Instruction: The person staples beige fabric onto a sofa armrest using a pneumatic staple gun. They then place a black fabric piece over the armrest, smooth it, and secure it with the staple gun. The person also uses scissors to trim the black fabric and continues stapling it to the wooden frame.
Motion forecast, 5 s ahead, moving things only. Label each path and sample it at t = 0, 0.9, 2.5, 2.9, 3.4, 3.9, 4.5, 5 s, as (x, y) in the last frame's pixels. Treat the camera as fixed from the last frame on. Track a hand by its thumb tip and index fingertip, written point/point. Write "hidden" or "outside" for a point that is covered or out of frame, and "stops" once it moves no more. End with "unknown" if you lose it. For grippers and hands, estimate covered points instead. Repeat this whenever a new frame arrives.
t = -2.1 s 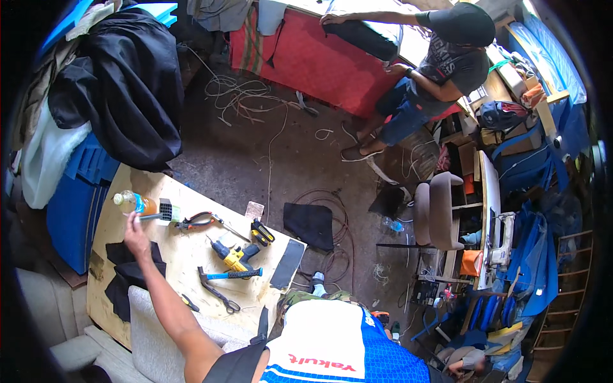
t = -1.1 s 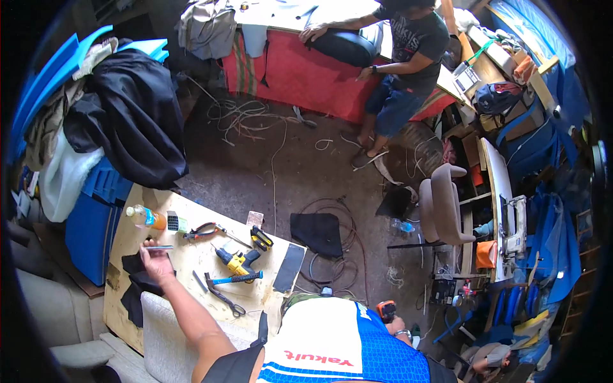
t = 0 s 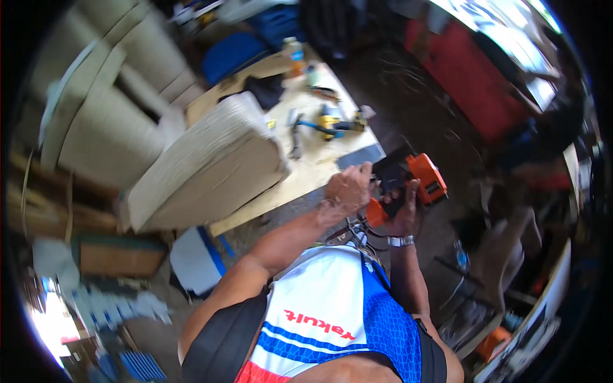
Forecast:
orange pneumatic staple gun: (410, 184) (246, 225) (237, 229) (245, 198) (253, 196) (255, 210) (234, 199) (215, 209)
beige upholstered sofa section: (211, 168) (211, 168) (211, 168) (241, 148) (227, 164) stops
strip of metal staples: (384, 158) (204, 199) hidden hidden hidden hidden hidden hidden
left hand: (378, 185)/(366, 168) (185, 187)/(189, 175) (230, 193)/(236, 174) (228, 91)/(235, 100) (237, 122)/(243, 99) (232, 150)/(244, 118) (214, 139)/(243, 116) (197, 128)/(240, 112)
right hand: (415, 182)/(403, 175) (340, 209)/(301, 185) (287, 231)/(288, 231) (266, 197)/(273, 193) (258, 202)/(268, 197) (257, 210)/(269, 200) (254, 203)/(262, 194) (241, 204)/(250, 195)

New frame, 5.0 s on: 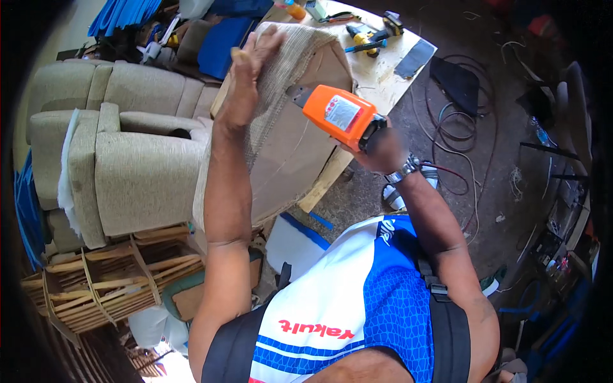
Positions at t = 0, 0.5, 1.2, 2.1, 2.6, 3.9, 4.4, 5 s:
orange pneumatic staple gun: (339, 117) (420, 105) (378, 58) (380, 66) stops
beige upholstered sofa section: (283, 129) (292, 118) (296, 119) (283, 158) (273, 148) (275, 115) (283, 105) (281, 111)
left hand: (241, 58)/(281, 34) (309, 67)/(288, 21) (222, 135)/(226, 139) (206, 247)/(215, 253) (219, 177)/(214, 176) (223, 123)/(249, 96) (243, 95)/(240, 83) (278, 87)/(257, 61)
right hand: (336, 143)/(341, 127) (423, 142)/(426, 122) (405, 96)/(386, 81) (347, 97)/(344, 113) (316, 50)/(322, 62) (288, 58)/(302, 72) (288, 52)/(305, 59) (288, 52)/(297, 64)

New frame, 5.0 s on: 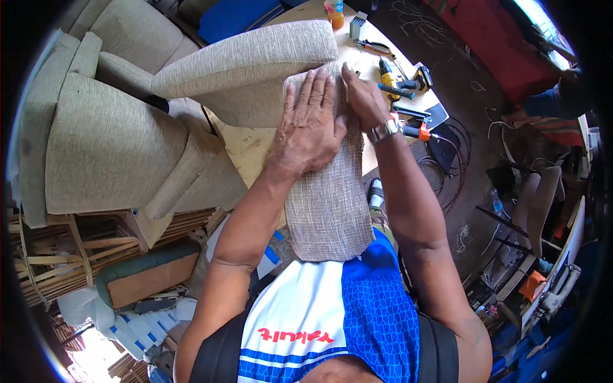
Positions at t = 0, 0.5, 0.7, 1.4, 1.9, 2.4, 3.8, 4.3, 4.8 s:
orange pneumatic staple gun: (412, 124) hidden hidden hidden hidden hidden (400, 129) (400, 109) (378, 84)
beige upholstered sofa section: (321, 139) (340, 130) (343, 134) (339, 129) (330, 130) (329, 136) (343, 114) (340, 120) (338, 128)
left hand: (339, 118)/(328, 75) (361, 263)/(383, 239) (276, 133)/(288, 108) (297, 140)/(303, 129) (371, 108)/(361, 77) (307, 85)/(308, 67) (321, 112)/(314, 80) (323, 123)/(316, 81) (321, 125)/(316, 79)
right hand: (348, 74)/(345, 88) (375, 76)/(370, 66) (374, 68)/(369, 74) (376, 73)/(370, 66) (381, 71)/(372, 68) (360, 73)/(356, 74) (407, 142)/(403, 125) (400, 124)/(395, 119) (370, 100)/(369, 107)

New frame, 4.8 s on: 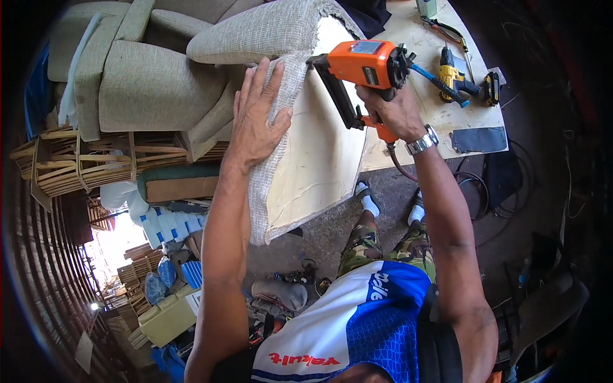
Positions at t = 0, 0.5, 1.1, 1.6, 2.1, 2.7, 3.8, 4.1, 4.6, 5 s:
orange pneumatic staple gun: (362, 77) (348, 96) (338, 128) (424, 128) (407, 140) stops
beige upholstered sofa section: (302, 120) (299, 130) (299, 134) (314, 116) (279, 122) (277, 131) (340, 114) (336, 118) (279, 124) (284, 126)
left hand: (287, 113)/(282, 65) (288, 117)/(282, 66) (298, 134)/(281, 65) (288, 105)/(283, 65) (192, 93)/(234, 61) (227, 155)/(264, 121) (323, 134)/(341, 131) (323, 115)/(339, 100) (244, 99)/(258, 71) (295, 103)/(296, 65)
right hand: (355, 94)/(364, 100) (348, 120)/(351, 111) (339, 152)/(342, 126) (428, 143)/(421, 123) (331, 143)/(318, 143) (310, 124)/(339, 145) (331, 148)/(349, 141) (333, 147)/(336, 152) (332, 143)/(330, 148) (326, 140)/(316, 145)

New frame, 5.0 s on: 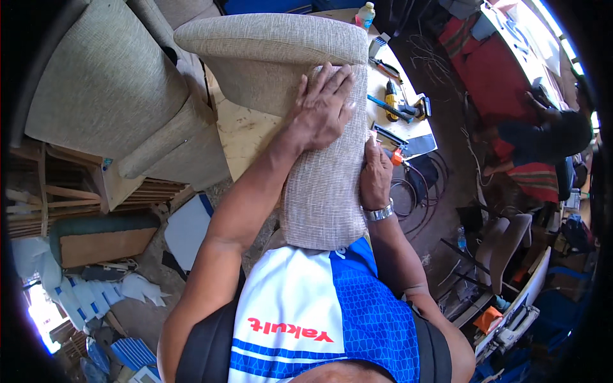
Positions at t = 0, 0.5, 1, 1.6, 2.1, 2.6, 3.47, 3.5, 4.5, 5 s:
orange pneumatic staple gun: (392, 149) (392, 149) (380, 147) (388, 141) (386, 157) (377, 156) (386, 147) stops
beige upholstered sofa section: (324, 129) (343, 129) (356, 119) (347, 132) (339, 143) (354, 137) (318, 143) (323, 141) (329, 145) (326, 139)
left hand: (350, 106)/(352, 76) (345, 166)/(351, 127) (341, 162)/(349, 114) unknown
right hand: (374, 140)/(356, 146) (358, 145)/(348, 146) (375, 156)/(380, 147) (371, 159)/(369, 154) (373, 180)/(372, 159) (374, 174)/(378, 156) (373, 161)/(347, 168) (377, 164)/(351, 171) (375, 177)/(363, 173) (378, 182)/(356, 182)

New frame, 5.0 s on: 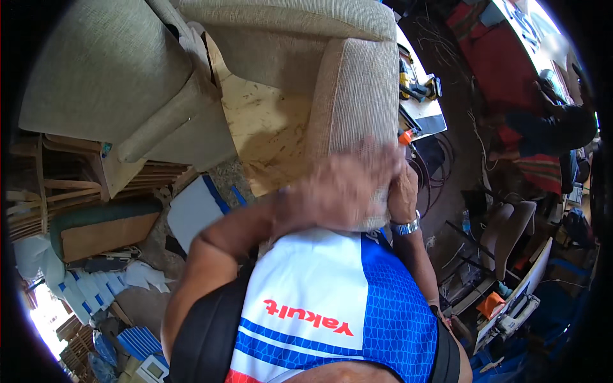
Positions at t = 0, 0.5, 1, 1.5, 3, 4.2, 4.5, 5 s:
orange pneumatic staple gun: (407, 131) (407, 131) (407, 131) (390, 117) (400, 187) (400, 130) stops
beige upholstered sofa section: (352, 110) (352, 134) (360, 121) (369, 116) (371, 119) (367, 148) (357, 136) (341, 126)
left hand: (382, 205)/(397, 161) (371, 76)/(375, 57) (350, 168)/(350, 129) (357, 172)/(364, 127) (354, 190)/(364, 117) (300, 118)/(357, 105) (323, 173)/(347, 141) (317, 138)/(334, 115)
right hand: (406, 156)/(381, 156) (394, 148)/(372, 152) (356, 163)/(346, 178) (385, 133)/(389, 125) (385, 207)/(381, 191) (378, 182)/(362, 195) (388, 159)/(373, 182) (373, 169)/(357, 173)

